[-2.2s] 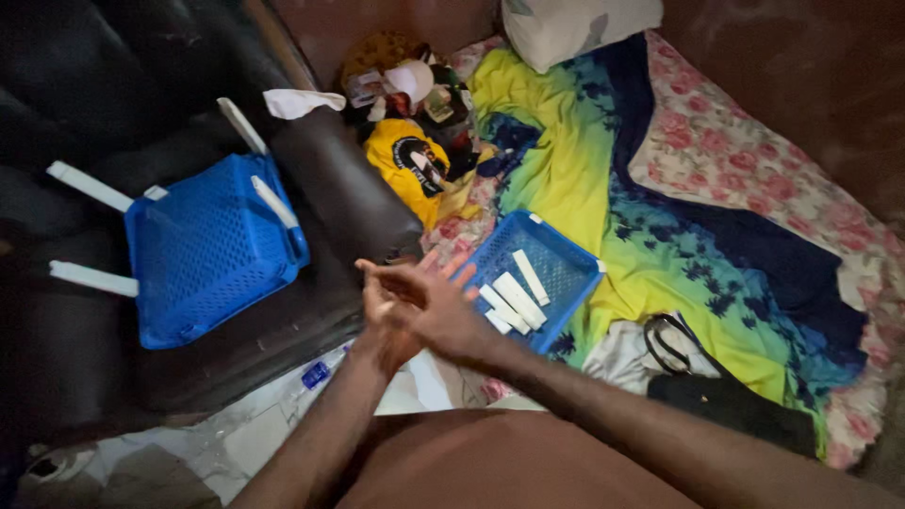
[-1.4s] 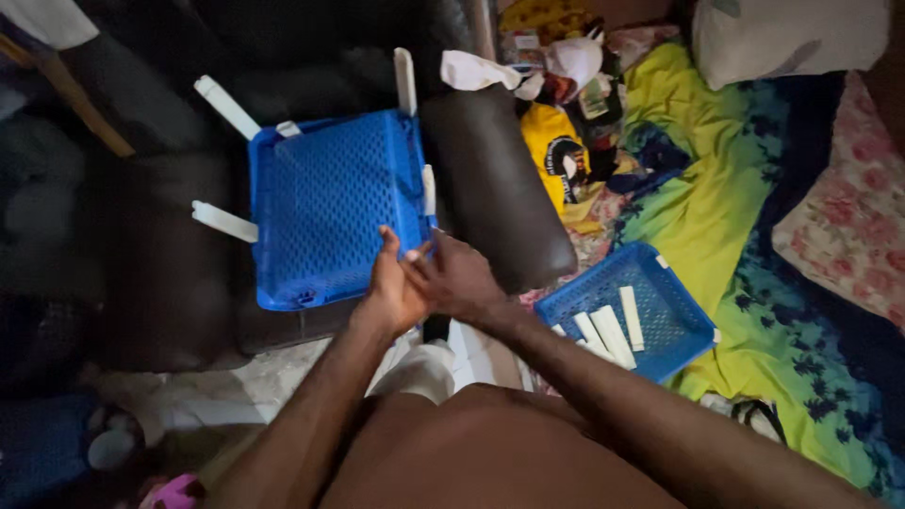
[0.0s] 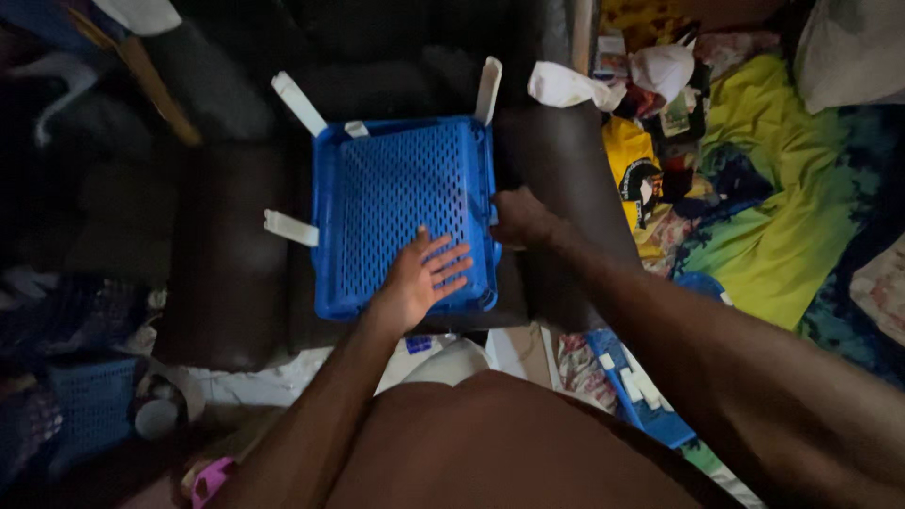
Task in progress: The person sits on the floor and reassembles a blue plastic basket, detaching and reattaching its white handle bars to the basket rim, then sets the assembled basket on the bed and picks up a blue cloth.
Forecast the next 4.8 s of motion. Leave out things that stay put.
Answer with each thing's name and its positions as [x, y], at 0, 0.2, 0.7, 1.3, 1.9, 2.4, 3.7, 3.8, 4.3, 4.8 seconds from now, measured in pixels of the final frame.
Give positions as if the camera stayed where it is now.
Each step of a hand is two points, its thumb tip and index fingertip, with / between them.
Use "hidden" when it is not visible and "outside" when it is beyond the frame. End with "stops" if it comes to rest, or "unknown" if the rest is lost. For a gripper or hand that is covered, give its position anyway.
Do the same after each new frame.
blue perforated plastic basket: [400, 216] [400, 216] [393, 218] [390, 223] [380, 244] [380, 246] [371, 242] [378, 233] [497, 248] [466, 262]
blue basket with four white legs: [407, 222] [407, 221] [400, 226] [395, 235] [400, 256] [407, 274] hidden hidden [422, 351] [422, 351]
short white plastic bar: [356, 129] [356, 129] [361, 127] [378, 130] [393, 143] [472, 190] [527, 185] [547, 178] [623, 184] [495, 137]
left hand: [421, 227]/[448, 239] [409, 228]/[435, 237] [410, 267]/[427, 271] [410, 295]/[428, 299] [421, 322]/[440, 333] [291, 323]/[327, 307] [260, 298]/[289, 275] [272, 294]/[300, 270] [297, 235]/[316, 240] [538, 45]/[554, 31]
right hand: [494, 229]/[497, 217] [506, 234]/[502, 219] [500, 244]/[494, 229] [482, 262]/[477, 263] [436, 266]/[425, 262] [376, 334]/[367, 318] [532, 223]/[513, 243] [537, 225]/[509, 236] [638, 220]/[616, 242] [567, 171]/[559, 182]

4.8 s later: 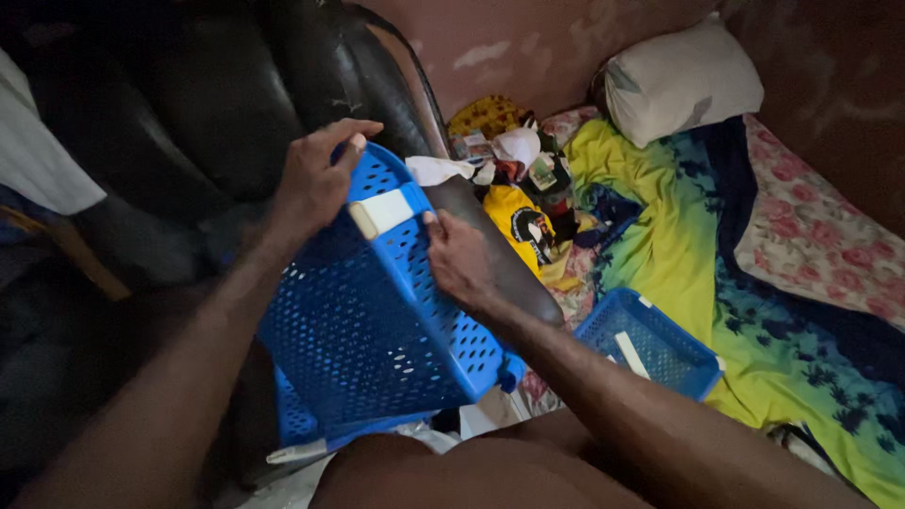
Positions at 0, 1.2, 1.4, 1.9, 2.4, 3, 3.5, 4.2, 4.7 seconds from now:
blue perforated plastic basket: [375, 311] [359, 328] [367, 328] [369, 325] [365, 333] [335, 319] [308, 327] [245, 323] [256, 294]
short white plastic bar: [382, 213] [332, 264] [333, 259] [337, 256] [334, 259] [358, 291] [381, 275] [455, 293] [506, 317]
left hand: [357, 130]/[373, 122] [305, 245]/[294, 248] [313, 231]/[304, 238] [316, 224]/[306, 231] [315, 227]/[305, 233] [259, 232]/[246, 236] [216, 253]/[193, 266] [285, 271]/[277, 244] [412, 271]/[476, 287]
right hand: [431, 215]/[435, 229] [317, 278]/[337, 251] [321, 270]/[334, 261] [335, 264]/[353, 254] [328, 269]/[354, 253] [348, 302]/[360, 271] [382, 286]/[384, 281] [463, 293]/[446, 290] [514, 346]/[494, 325]

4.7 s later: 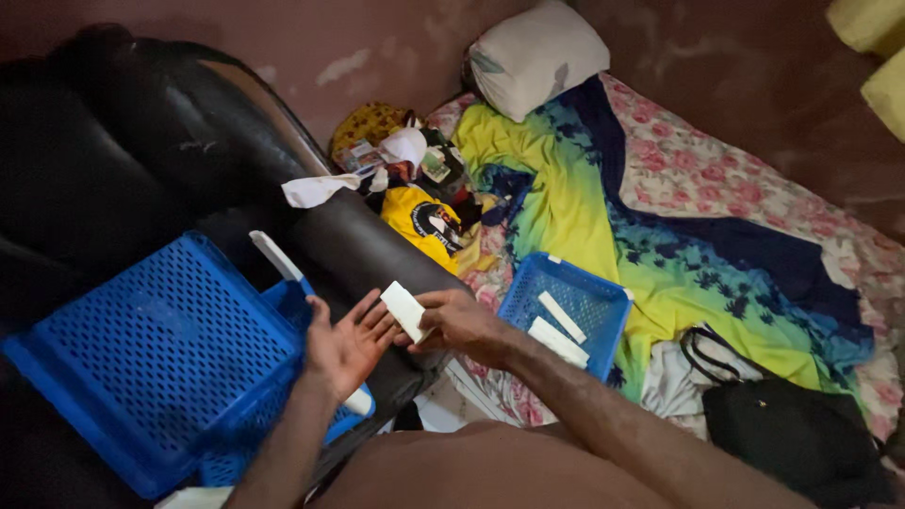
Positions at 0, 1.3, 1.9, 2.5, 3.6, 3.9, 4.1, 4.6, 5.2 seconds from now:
short white plastic bar: [406, 311] [582, 390] [560, 367] [569, 370] hidden hidden hidden hidden hidden
left hand: [307, 294]/[380, 291] [549, 377]/[546, 374] [553, 356]/[549, 362] [555, 354]/[560, 367] [544, 319]/[552, 326] [507, 326]/[520, 327] [472, 332]/[486, 334] [293, 376]/[303, 377] [190, 396]/[184, 396]
right hand: [419, 336]/[399, 322] [617, 407]/[611, 396] [567, 372]/[568, 382] [598, 373]/[589, 373] [635, 329]/[609, 328] [580, 320]/[560, 325] [530, 317]/[515, 325] [357, 376]/[357, 376] [289, 345]/[294, 348]

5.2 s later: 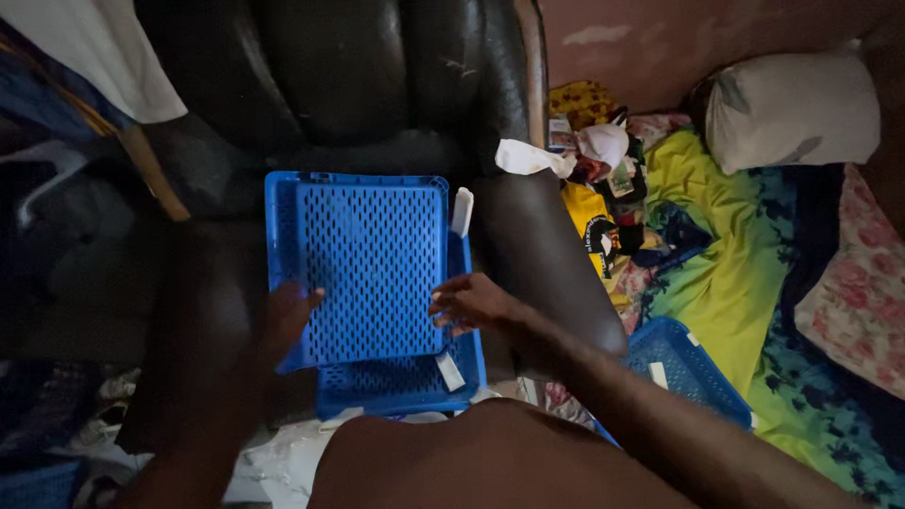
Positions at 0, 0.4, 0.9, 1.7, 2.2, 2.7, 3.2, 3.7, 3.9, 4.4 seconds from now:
blue perforated plastic basket: [363, 269] [363, 269] [348, 271] [343, 283] [352, 301] [350, 319] [364, 317] [393, 308] [410, 313] [555, 335]
left hand: [328, 287]/[318, 280] [361, 237]/[350, 184] [364, 241]/[349, 180] [374, 202]/[358, 171] [374, 226]/[354, 255] [331, 265]/[324, 240] [367, 287]/[356, 273] [504, 366]/[498, 327] [475, 248]/[506, 266] [456, 274]/[455, 275]
right hand: [438, 298]/[434, 298] [415, 296]/[414, 294] [430, 310]/[431, 308] [435, 331]/[435, 327] [398, 304]/[397, 303] [370, 293]/[372, 278] [376, 289]/[392, 277] [511, 289]/[512, 303] [552, 322]/[549, 339] [674, 408]/[665, 408]

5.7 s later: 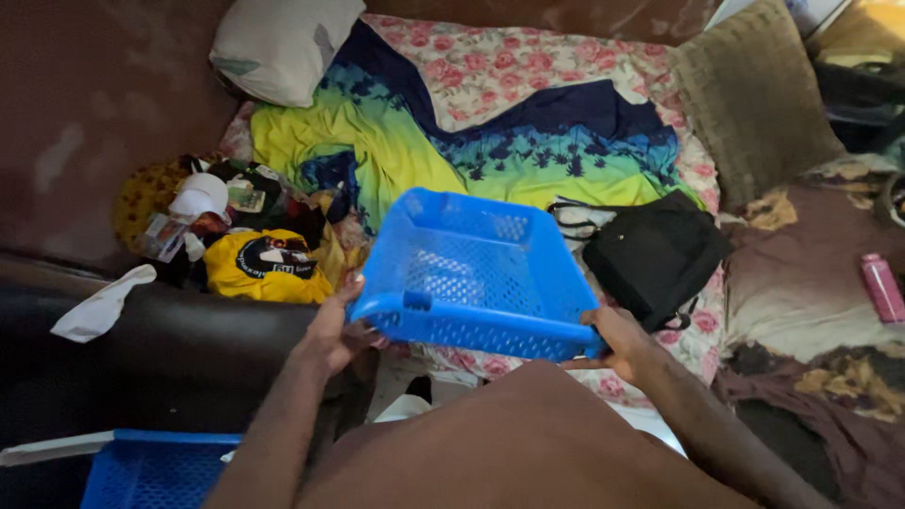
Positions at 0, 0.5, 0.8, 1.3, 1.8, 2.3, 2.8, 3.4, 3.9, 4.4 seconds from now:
blue perforated plastic basket: [474, 276] [495, 301] [468, 289] [449, 268] [452, 263] [445, 269] stops
left hand: [358, 279]/[378, 286] [373, 307]/[390, 324] [359, 326]/[369, 330] [366, 339]/[376, 326] [359, 289]/[367, 295] [369, 283]/[407, 285] [371, 304]/[389, 289] [358, 423]/[371, 405] [329, 500]/[336, 482] [277, 499]/[285, 489]
right hand: [581, 317]/[575, 314] [576, 335]/[579, 337] [549, 319]/[549, 325] [532, 302]/[533, 300] [506, 281]/[506, 277] [499, 266]/[486, 286] [445, 272]/[434, 274] [384, 359]/[397, 376] [342, 450]/[349, 449] [254, 459]/[265, 462]

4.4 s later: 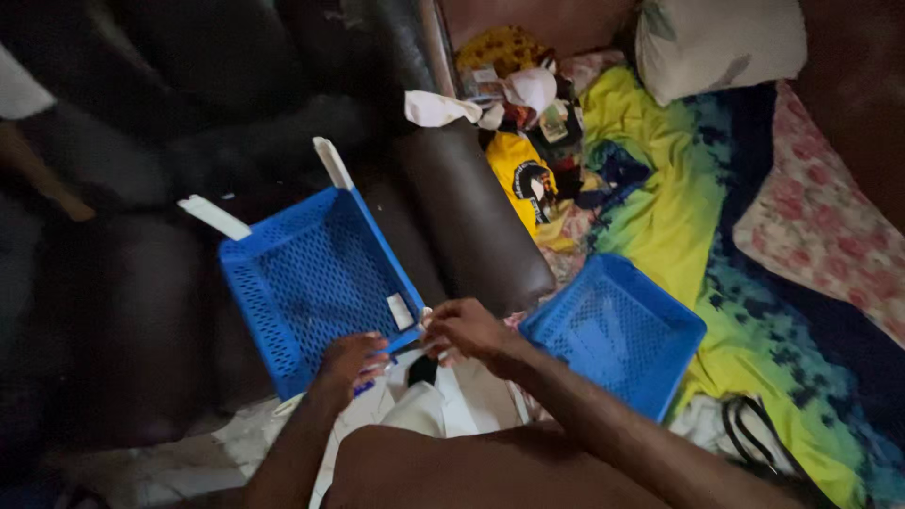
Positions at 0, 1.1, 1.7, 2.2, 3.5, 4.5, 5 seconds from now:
short white plastic bar: [400, 311] [402, 317] [372, 279] [501, 321] [667, 346] stops
left hand: [375, 338]/[378, 335] [401, 311]/[405, 310] [366, 273]/[375, 261] [493, 331]/[506, 316] [629, 331]/[608, 330] [583, 383]/[564, 390] [387, 395]/[389, 397]
right hand: [429, 325]/[424, 329] [426, 292]/[425, 292] [421, 293]/[419, 294] [537, 311]/[513, 334] [721, 393]/[693, 388] [652, 386]/[622, 371] [508, 400]/[494, 389]

